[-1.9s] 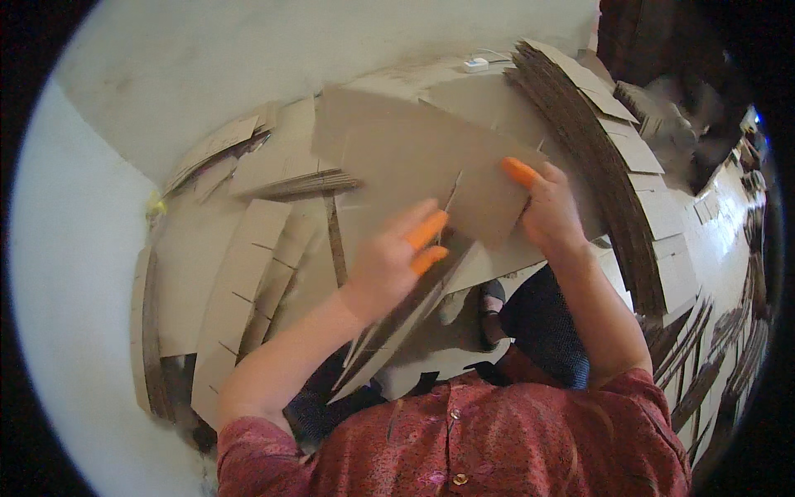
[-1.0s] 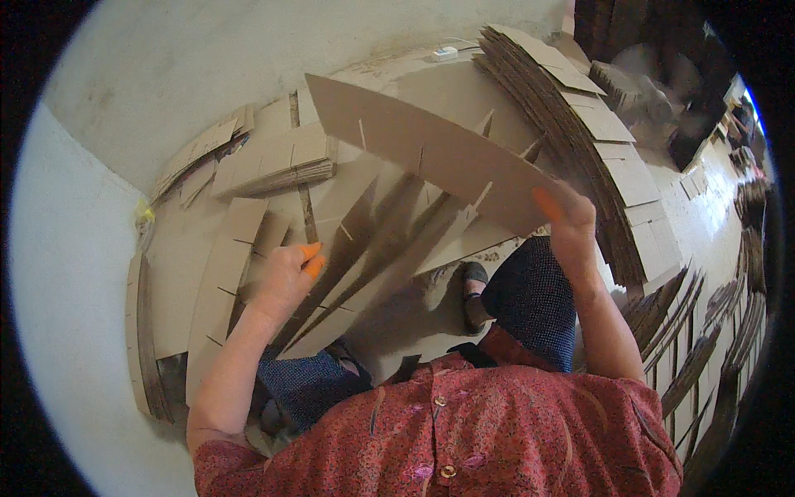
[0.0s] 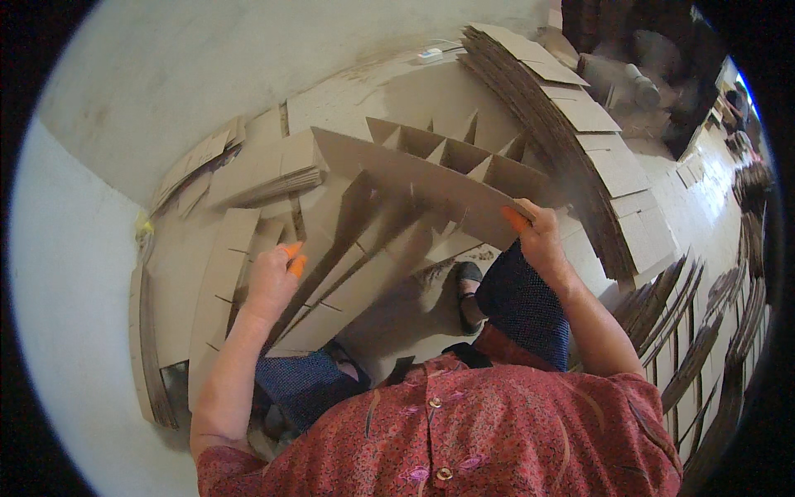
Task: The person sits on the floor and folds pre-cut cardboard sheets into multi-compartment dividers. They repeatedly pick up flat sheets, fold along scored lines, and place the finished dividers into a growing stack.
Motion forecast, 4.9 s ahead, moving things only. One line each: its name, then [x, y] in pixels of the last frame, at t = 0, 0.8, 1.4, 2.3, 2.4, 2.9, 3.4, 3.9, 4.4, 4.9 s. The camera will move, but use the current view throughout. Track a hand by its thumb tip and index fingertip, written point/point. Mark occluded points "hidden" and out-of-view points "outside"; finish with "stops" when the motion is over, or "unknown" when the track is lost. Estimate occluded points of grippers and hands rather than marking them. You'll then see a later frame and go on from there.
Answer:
cardboard divider grid: [397, 226] [426, 219] [422, 217] [404, 222] [403, 217] [381, 196] [355, 224] stops
short slotted cardboard strip: [416, 184] [415, 174] [417, 183] [411, 206] [410, 207] [402, 169] [410, 137] stops
short slotted cardboard strip: [265, 168] [265, 168] [265, 168] [265, 168] [265, 168] [265, 168] [253, 166] [358, 169] [363, 178] [374, 190]
left hand: [305, 257]/[299, 240] [412, 224]/[401, 209] [399, 226]/[386, 218] [352, 205]/[334, 209] [353, 204]/[337, 209] [302, 180]/[292, 159] [280, 167]/[278, 158] [292, 156]/[275, 141] [283, 154]/[283, 147] [302, 175]/[302, 175]
right hand: [509, 214]/[503, 206] [503, 222]/[499, 212] [497, 241]/[486, 197] [501, 249]/[471, 214] [491, 239]/[462, 206] [479, 191]/[454, 168] [443, 173]/[444, 139] [470, 189]/[464, 174] [469, 226]/[466, 218] [473, 227]/[467, 218]

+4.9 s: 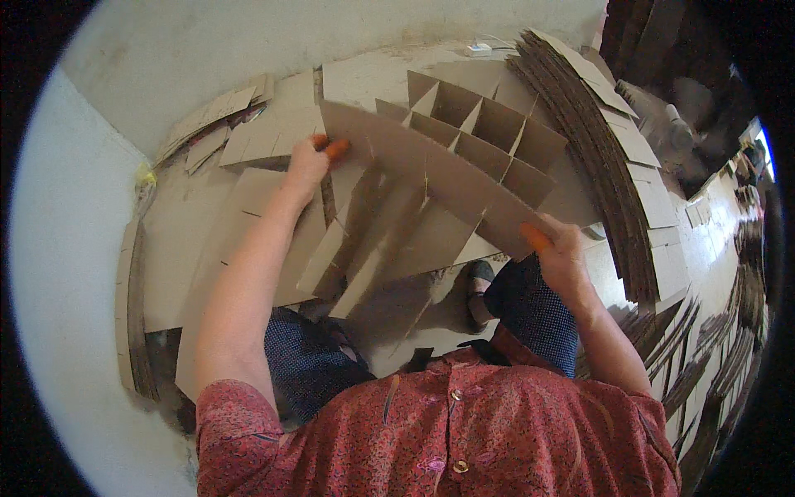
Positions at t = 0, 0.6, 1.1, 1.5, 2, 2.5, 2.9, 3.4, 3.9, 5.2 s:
cardboard divider grid: [429, 193] [439, 185] [444, 173] [449, 155] [445, 159] [445, 159] [445, 159] [445, 159] [445, 159] [499, 213]
short slotted cardboard strip: [429, 174] [433, 187] [441, 185] [448, 166] [446, 165] [444, 164] [444, 164] [444, 164] [444, 164] hidden
short slotted cardboard strip: [271, 134] [271, 134] [271, 134] [278, 130] [341, 132] [394, 190] [405, 200] [409, 197] [411, 197] hidden
left hand: [346, 143]/[343, 143] [356, 199]/[346, 190] [327, 156]/[314, 139] [317, 143]/[316, 134] [387, 181]/[398, 155] [336, 149]/[333, 135] [318, 159]/[316, 157] [432, 287]/[425, 274] [331, 209]/[309, 189] [447, 272]/[448, 236]
right hand: [528, 232]/[523, 222] [517, 238]/[497, 190] [517, 221]/[492, 185] [515, 205]/[497, 169] [473, 166]/[468, 155] [519, 263]/[513, 253] [509, 257]/[506, 251] [512, 254]/[510, 246] [503, 243]/[508, 191] [502, 221]/[499, 202]

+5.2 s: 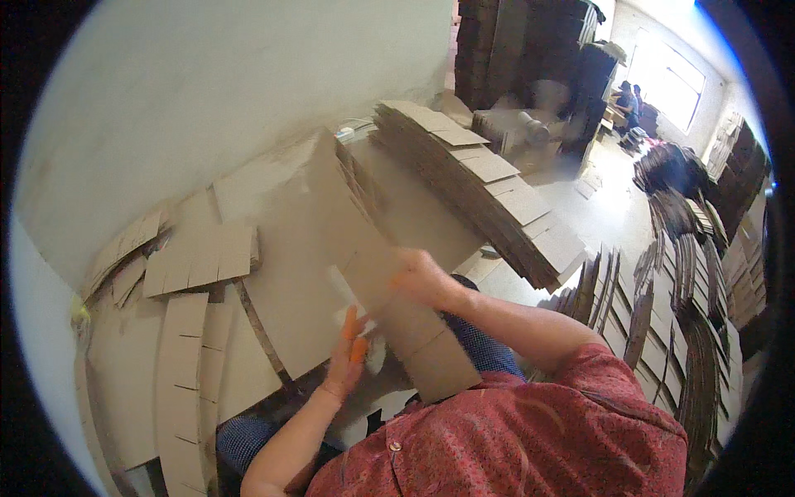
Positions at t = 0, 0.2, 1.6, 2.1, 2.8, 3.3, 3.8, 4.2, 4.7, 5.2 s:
cardboard divider grid: [385, 273] [386, 104] hidden hidden hidden hidden hidden hidden hidden hidden
short slotted cardboard strip: [199, 258] [199, 258] [252, 266] [292, 296] [274, 300] [282, 298] [296, 311] [277, 304] [276, 303] [265, 290]
long slotted cardboard strip: [180, 391] [180, 391] [180, 391] [178, 399] [304, 423] [315, 413] [323, 406] [320, 405] [327, 420] [324, 426]
long slotted cardboard strip: hidden hidden hidden hidden [201, 373] [201, 373] [201, 373] [208, 361] [221, 384] [222, 386]
left hand: [362, 338]/[352, 309] [354, 345]/[350, 330] [282, 312]/[287, 293] [194, 368]/[182, 371] [319, 344]/[314, 333] [326, 356]/[306, 350] [332, 349]/[329, 353] [240, 350]/[223, 337] [236, 347]/[230, 346] [217, 311]/[212, 326]
right hand: [389, 279]/[382, 265] [468, 192]/[449, 150] [381, 288]/[373, 284] [376, 321]/[371, 320] [370, 317]/[368, 316] [371, 317]/[369, 315] [379, 330]/[382, 327] [330, 311]/[319, 286] [354, 314]/[338, 298] [357, 315]/[334, 296]

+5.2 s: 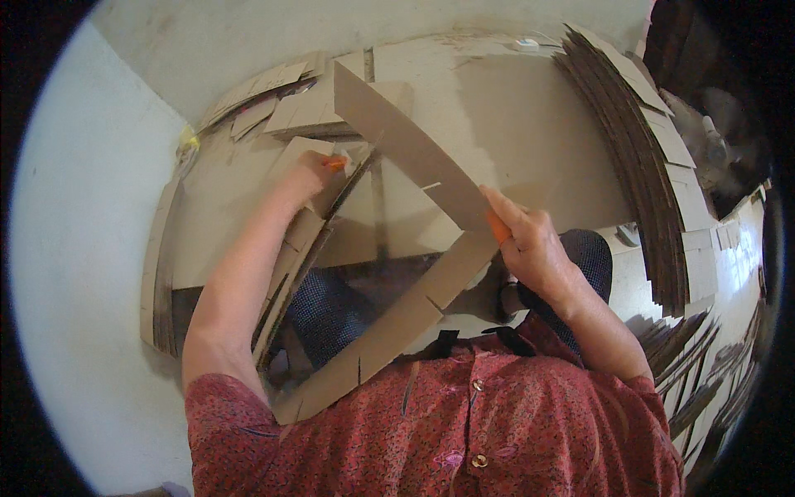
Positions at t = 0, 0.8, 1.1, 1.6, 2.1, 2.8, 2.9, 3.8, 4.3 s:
short slotted cardboard strip: [412, 149] [475, 186] [452, 161] [469, 198] [501, 143] [564, 143] stops
long slotted cardboard strip: [404, 323] [441, 329] [443, 317] [443, 317] [474, 252] [484, 220] stops
long slotted cardboard strip: [317, 236] [428, 277] [419, 275] [422, 270] [450, 215] [469, 189] stops
long slotted cardboard strip: [296, 255] [360, 237] [341, 263] [385, 237] [419, 202] [442, 175] [442, 175] [423, 189] [415, 183]
short slotted cardboard strip: [317, 109] [317, 109] [317, 109] [317, 109] [317, 109] [336, 100] [332, 94] [537, 113] [539, 144]
left hand: [345, 162]/[334, 176] [394, 220]/[385, 210] [378, 173]/[376, 169] [412, 159]/[411, 161] [369, 138]/[356, 110] [359, 112]/[358, 109] [359, 105]/[359, 101] [399, 200]/[404, 186] [382, 191]/[384, 179]
right hand: [496, 222]/[483, 190] [527, 223]/[520, 205] [530, 226]/[521, 202] [525, 229]/[513, 209] [542, 154]/[537, 152] [536, 141]/[537, 122] [534, 140]/[533, 124] [610, 190]/[606, 180] [605, 214]/[601, 206]

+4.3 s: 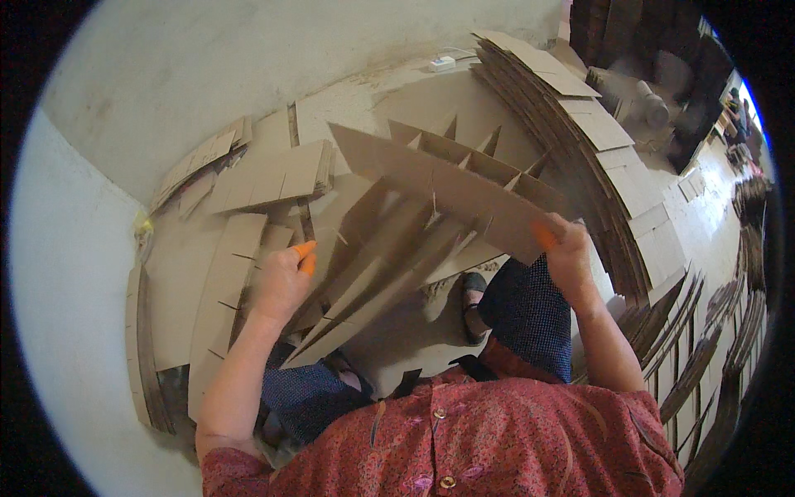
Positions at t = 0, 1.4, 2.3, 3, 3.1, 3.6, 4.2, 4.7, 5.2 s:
long slotted cardboard strip: [383, 267] [383, 283] [365, 272] stops
long slotted cardboard strip: [342, 242] [322, 254] [344, 253] [340, 227] [340, 227] [340, 227] [340, 227] [340, 227] [320, 255]
short slotted cardboard strip: [437, 186] [452, 198] [431, 207] [389, 179] stops
short slotted cardboard strip: [267, 178] [267, 178] [267, 178] [262, 178] [262, 177] [326, 179] [366, 195] [382, 222] [359, 229]
left hand: [312, 257]/[312, 244] [407, 230]/[395, 226] [358, 209]/[345, 214] [294, 183]/[294, 177] [288, 181]/[289, 177] [361, 222]/[370, 197] [302, 164]/[298, 153] [320, 194]/[317, 189] [330, 231]/[320, 222]
right hand: [536, 228]/[531, 220] [521, 257]/[518, 247] [526, 266]/[506, 226] [487, 200]/[477, 172] [476, 192]/[472, 162] [433, 175]/[421, 176] [489, 257]/[483, 244] [476, 271]/[475, 264] [473, 264]/[445, 219]

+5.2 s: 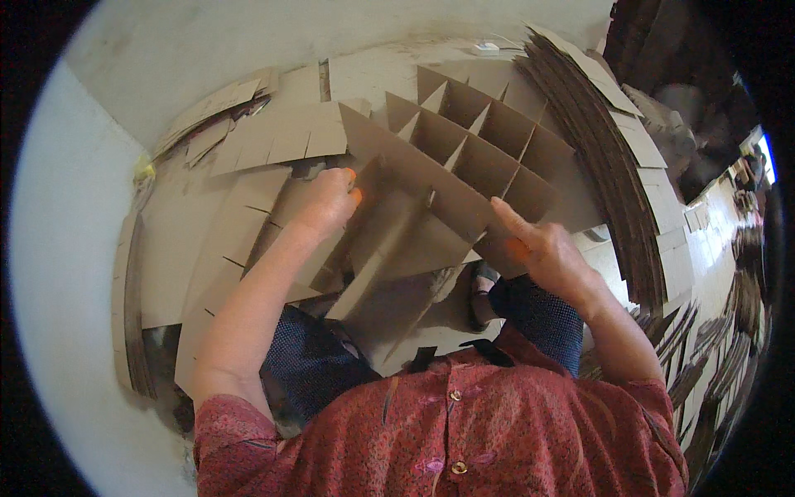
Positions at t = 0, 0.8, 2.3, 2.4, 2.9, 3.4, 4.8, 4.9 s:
long slotted cardboard strip: [397, 242] [397, 242] [397, 242] [397, 242] [441, 194] [462, 163] hidden hidden
long slotted cardboard strip: [354, 217] [359, 181] [359, 181] [359, 181] [359, 181] [384, 165] hidden hidden
short slotted cardboard strip: [276, 137] [285, 125] [404, 211] [400, 215] [406, 223] [405, 211] hidden hidden
cardboard divider grid: hidden hidden hidden hidden hidden hidden [556, 6] [582, 4]
left hand: [366, 193]/[354, 182] [314, 138]/[318, 128] [304, 182]/[304, 173] [291, 198]/[289, 185] [363, 279]/[355, 273] [333, 240]/[320, 230] [437, 299]/[440, 276] [431, 292]/[433, 269]
right hand: [517, 249]/[499, 200] [504, 196]/[505, 159] [501, 271]/[499, 254] [505, 263]/[509, 224] [497, 269]/[461, 224] [444, 224]/[422, 176] [633, 141]/[618, 82] [658, 135]/[639, 77]

